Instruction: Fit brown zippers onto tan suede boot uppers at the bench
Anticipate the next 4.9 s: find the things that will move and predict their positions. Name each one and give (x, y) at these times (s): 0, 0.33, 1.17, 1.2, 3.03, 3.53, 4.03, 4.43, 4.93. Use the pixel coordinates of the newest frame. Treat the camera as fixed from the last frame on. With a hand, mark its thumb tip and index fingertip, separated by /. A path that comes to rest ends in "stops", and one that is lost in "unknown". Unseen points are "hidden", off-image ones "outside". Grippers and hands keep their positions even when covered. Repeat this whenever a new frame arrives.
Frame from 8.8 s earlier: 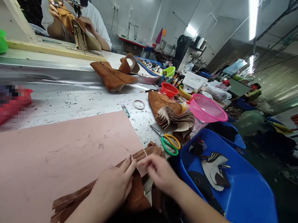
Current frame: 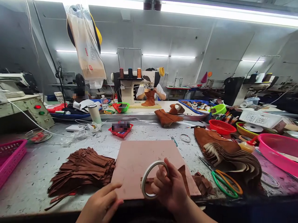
tan suede boot upper: (179, 183) (179, 183) (179, 183) (179, 183) (179, 183) (179, 183) (179, 183) (172, 192) (185, 203)
brown zipper: (148, 181) (148, 181) (148, 181) (148, 181) (148, 181) (148, 181) (148, 181) (158, 167) (159, 169)
thin white tape roll: (155, 180) (157, 169) (157, 169) (158, 169) (165, 194) (167, 196) (165, 199) (198, 171) (194, 169)
left hand: (124, 195)/(125, 192) (141, 177)/(142, 173) (151, 189)/(148, 174) (151, 186)/(148, 174) (149, 191)/(151, 187) (151, 189)/(148, 195) (149, 191)/(146, 195) (155, 189)/(157, 191) (183, 185)/(182, 178)
right hand: (166, 159)/(166, 176) (170, 159)/(168, 170) (167, 157)/(158, 155) (167, 158)/(159, 155) (142, 206)/(135, 201) (141, 205)/(135, 202) (146, 209)/(140, 191) (180, 161)/(177, 157) (182, 165)/(178, 162)

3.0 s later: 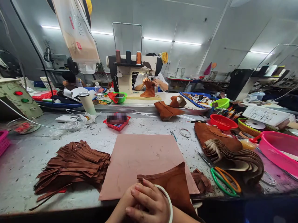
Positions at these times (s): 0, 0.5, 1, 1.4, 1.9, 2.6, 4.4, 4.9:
tan suede boot upper: (171, 184) (171, 184) (171, 184) (164, 180) (180, 180) (182, 170) (183, 171) (189, 169)
brown zipper: (149, 177) (149, 177) (149, 177) (156, 169) (157, 167) (161, 161) (160, 164) hidden
thin white tape roll: (164, 203) (166, 206) (164, 211) (201, 173) (194, 169) (202, 165) (195, 149) (195, 149)
left hand: (145, 193)/(147, 187) (147, 191)/(143, 197) (146, 196)/(141, 199) (152, 190)/(154, 193) (182, 184)/(180, 176) (181, 180)/(181, 174) (176, 162)/(175, 164) unknown
right hand: (136, 216)/(128, 210) (136, 214)/(129, 212) (141, 220)/(135, 198) (180, 161)/(177, 156) (180, 162)/(176, 159) (187, 159)/(187, 160) (178, 161)/(178, 162) unknown

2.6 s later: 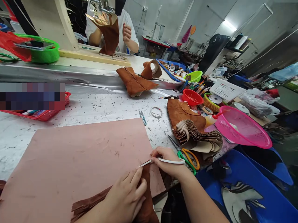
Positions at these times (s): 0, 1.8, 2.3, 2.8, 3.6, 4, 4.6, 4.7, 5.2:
tan suede boot upper: (144, 198) (136, 208) (140, 203) (145, 198) hidden hidden (116, 175) (116, 171) (109, 185)
brown zipper: (107, 194) (92, 218) hidden hidden hidden hidden (116, 189) (115, 187) (90, 222)
thin white tape roll: (170, 161) (164, 140) stops
left hand: (143, 193)/(145, 182) (137, 173)/(136, 176) unknown
right hand: (154, 158)/(153, 160) (141, 171)/(140, 174) unknown

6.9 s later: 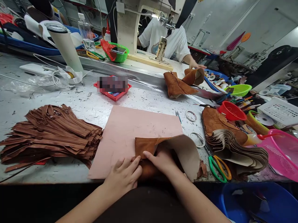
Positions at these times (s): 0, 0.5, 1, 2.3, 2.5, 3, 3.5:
tan suede boot upper: (163, 155) (162, 155) (163, 152) (163, 150) (161, 148) stops
brown zipper: (145, 159) (152, 158) (161, 157) (160, 155) (159, 154) (157, 153) (156, 153)
left hand: (137, 173)/(139, 170) (148, 172)/(146, 158) (150, 171)/(156, 161) (162, 183)/(169, 160) (167, 182)/(170, 160) (169, 181)/(173, 160) (172, 180)/(177, 159)

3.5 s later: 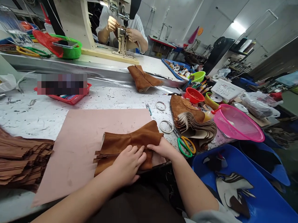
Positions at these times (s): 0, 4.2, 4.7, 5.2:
tan suede boot upper: (129, 147) (141, 73) stops
left hand: (141, 177)/(145, 154) outside outside outside
right hand: (148, 145)/(146, 136) (90, 106)/(87, 100) outside outside

